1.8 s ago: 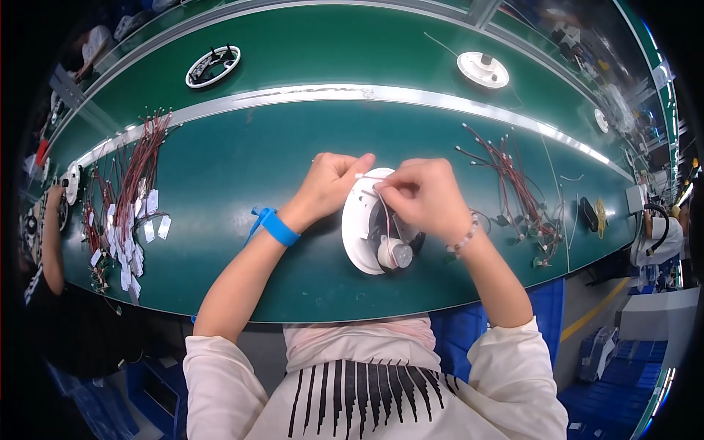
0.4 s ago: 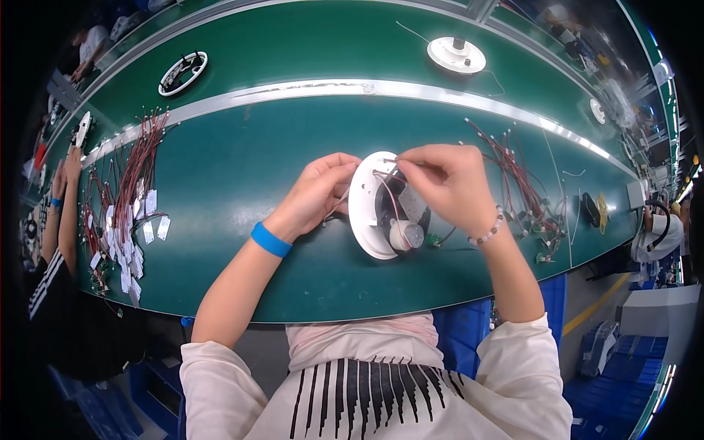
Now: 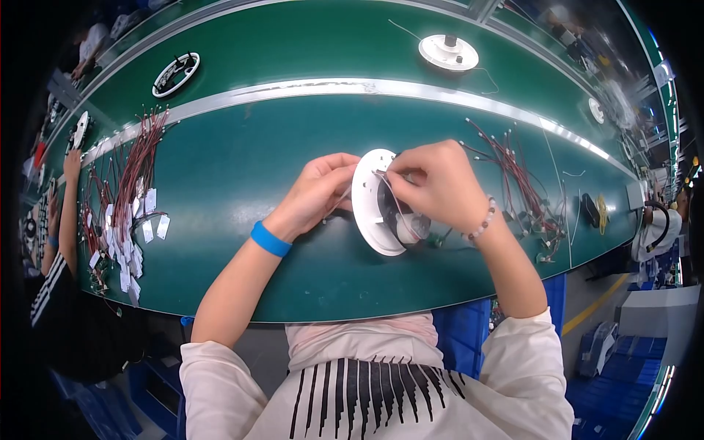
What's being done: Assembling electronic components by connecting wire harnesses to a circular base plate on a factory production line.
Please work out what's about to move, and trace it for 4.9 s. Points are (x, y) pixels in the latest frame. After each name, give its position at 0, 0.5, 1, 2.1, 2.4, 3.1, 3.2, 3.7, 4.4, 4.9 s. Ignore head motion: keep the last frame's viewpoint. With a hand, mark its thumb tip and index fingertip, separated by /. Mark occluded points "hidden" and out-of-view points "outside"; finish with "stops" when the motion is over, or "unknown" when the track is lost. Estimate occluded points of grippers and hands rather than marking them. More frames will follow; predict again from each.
white round base plate with motor: (388, 203) (390, 205) (390, 203) (404, 247) (224, 156) (99, 132) (106, 170) stops
white round base plate with motor: (448, 53) (448, 53) (448, 53) (448, 53) (448, 53) (448, 53) (448, 53) (427, 24) (535, 181) (399, 168)
pair of red-black wire harnesses: (391, 176) (388, 175) (391, 183) (291, 196) (231, 207) hidden hidden hidden hidden hidden
left hand: (359, 165)/(372, 164) (363, 181)/(376, 171) (360, 175)/(375, 170) (381, 216)/(383, 213) (234, 169)/(229, 161) (134, 148)/(127, 136) (225, 92)/(228, 66) (336, 55)/(337, 48) (333, 170)/(334, 171) (341, 186)/(343, 185)
right hand: (399, 175)/(399, 170) (398, 177)/(403, 176) (387, 146)/(389, 121) (405, 193)/(398, 197) (426, 178)/(402, 176) (394, 195)/(387, 195) (388, 200)/(382, 199) (372, 203)/(371, 205) (363, 172)/(438, 105) (376, 135)/(392, 89)

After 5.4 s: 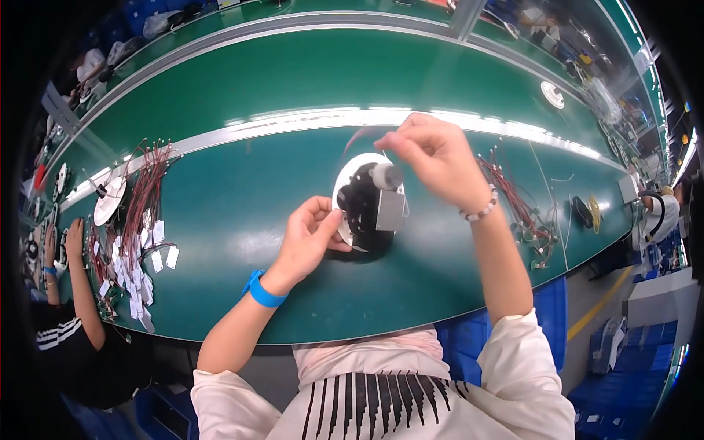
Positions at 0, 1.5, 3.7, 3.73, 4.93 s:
white round base plate with motor: (367, 202) (425, 216) stops
left hand: (341, 211)/(343, 212) (341, 232)/(349, 218) (424, 180)/(428, 178) (427, 179)/(430, 176) (405, 177)/(402, 174)
right hand: (392, 144)/(387, 145) (403, 163)/(399, 129) (440, 191)/(441, 179) (440, 189)/(442, 177) (439, 179)/(437, 178)

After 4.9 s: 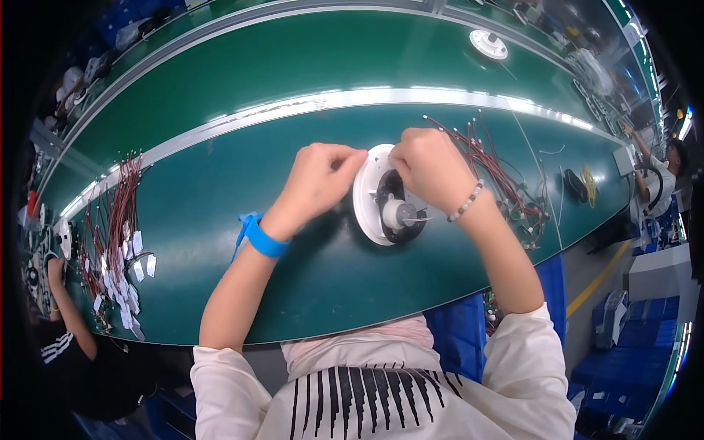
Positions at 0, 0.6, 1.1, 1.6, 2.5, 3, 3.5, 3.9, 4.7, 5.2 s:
white round base plate with motor: (388, 196) (384, 205) (367, 219) (383, 218) (369, 220) stops
red-black wire harness with white tab: hidden hidden hidden hidden (71, 224) (72, 207) (177, 138) (366, 162) (456, 255) (428, 189)
red wire harness with green circuit board: hidden hidden hidden hidden hidden (480, 160) (501, 164) (375, 185) (490, 231) (428, 190)
left hand: (365, 160)/(364, 157) (361, 169)/(367, 173) (283, 149)/(284, 163) (135, 209)/(121, 209) (77, 223)/(77, 230) (67, 197)/(72, 187) (173, 134)/(189, 124) (360, 159)/(374, 164) (407, 259)/(417, 252) (347, 170)/(365, 175)
right hand: (404, 159)/(402, 158) (407, 120)/(387, 123) (368, 169)/(373, 187) (384, 182)/(400, 191) (373, 184)/(380, 192) (461, 165)/(473, 164) (499, 172)/(504, 175) (379, 218)/(387, 216) (511, 210)/(485, 201) (434, 190)/(434, 189)

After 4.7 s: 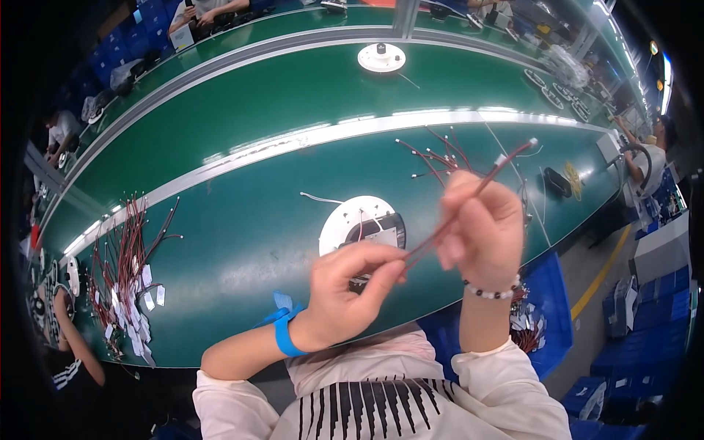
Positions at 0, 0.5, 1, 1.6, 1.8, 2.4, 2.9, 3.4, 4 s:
white round base plate with motor: (362, 233) (359, 241) (365, 241) (362, 236) (370, 239) (380, 235) (358, 242) (344, 258) (94, 251)
red-black wire harness with white tab: (424, 247) (404, 203) (386, 209) (371, 207) (378, 212) (361, 214) (304, 220) (246, 247) hidden
red wire harness with green circuit board: (449, 223) (404, 203) (386, 209) (371, 207) (378, 211) (367, 212) (299, 224) (247, 249) hidden
left hand: (390, 262)/(398, 255) (337, 196)/(353, 199) (343, 199)/(353, 210) (337, 201)/(353, 207) (337, 200)/(354, 207) (302, 203)/(309, 207) (219, 200)/(218, 192) (321, 231)/(320, 241) (105, 265)/(96, 265)
right hand: (463, 203)/(441, 200) (411, 203)/(412, 203) (383, 209)/(387, 205) (366, 206)/(368, 201) (368, 209)/(367, 206) (344, 193)/(356, 200) (352, 196)/(347, 204) (346, 203)/(342, 212) (343, 224)/(341, 233)

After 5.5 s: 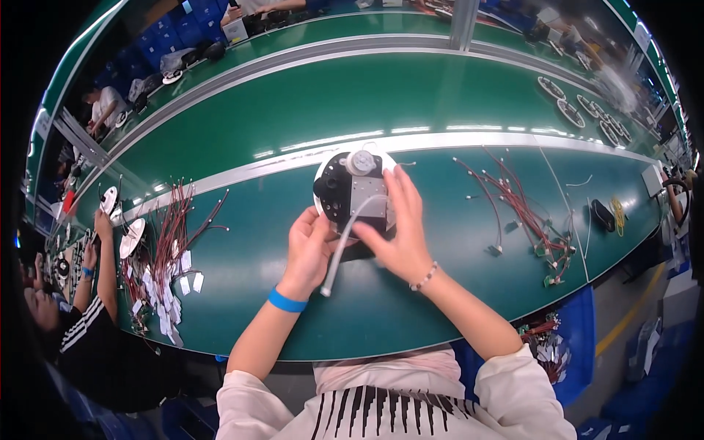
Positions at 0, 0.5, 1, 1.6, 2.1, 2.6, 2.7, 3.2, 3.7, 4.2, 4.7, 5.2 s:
white round base plate with motor: (356, 192) (352, 204) (351, 207) (384, 287) (384, 287) (384, 287) (384, 287) (384, 287) (396, 270) (398, 269) (401, 274) (401, 281)
left hand: (327, 210)/(335, 206) (333, 230)/(337, 225) (349, 243)/(344, 235) (362, 265)/(365, 272) (368, 290)/(371, 274) (406, 226)/(423, 241) (410, 223)/(425, 241) (368, 251)/(361, 228) (377, 259)/(376, 252) (382, 263)/(381, 254) (373, 245)/(381, 239) (376, 251)/(381, 252)
right hand: (358, 231)/(391, 173) (365, 193)/(388, 155) (375, 170)/(365, 173) (434, 127)/(383, 190) (389, 135)/(366, 162) (399, 165)/(403, 122) (409, 200)/(406, 177) (428, 215)/(418, 197) (438, 239)/(439, 239) (430, 245)/(435, 246) (417, 243)/(421, 242) (421, 193)/(392, 230)

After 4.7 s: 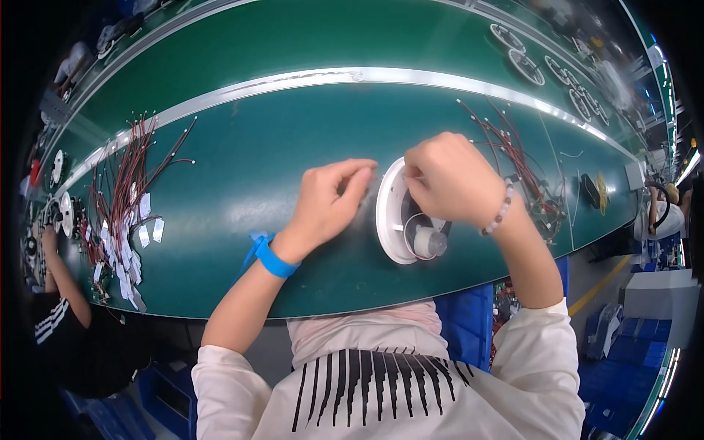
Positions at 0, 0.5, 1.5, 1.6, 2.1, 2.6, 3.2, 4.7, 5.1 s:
white round base plate with motor: (411, 211) (411, 219) (387, 219) (386, 217) (380, 217) stops
red-black wire harness with white tab: hidden hidden (155, 170) (149, 173) (56, 174) (75, 146) (157, 71) (481, 217) (493, 261)
red wire harness with green circuit board: hidden hidden hidden hidden hidden (505, 157) (513, 165) (491, 206) (503, 239)
left hand: (369, 178)/(377, 172) (370, 185)/(374, 187) (163, 165)/(158, 160) (152, 171)/(149, 168) (59, 170)/(60, 163) unknown
right hand: (422, 178)/(427, 178) (435, 122)/(391, 162) (393, 178)/(402, 185) (388, 177)/(397, 184) (422, 151)/(417, 161) (502, 173)/(501, 169) (515, 169)/(524, 171) (507, 194)/(486, 173) (544, 164)/(510, 161)

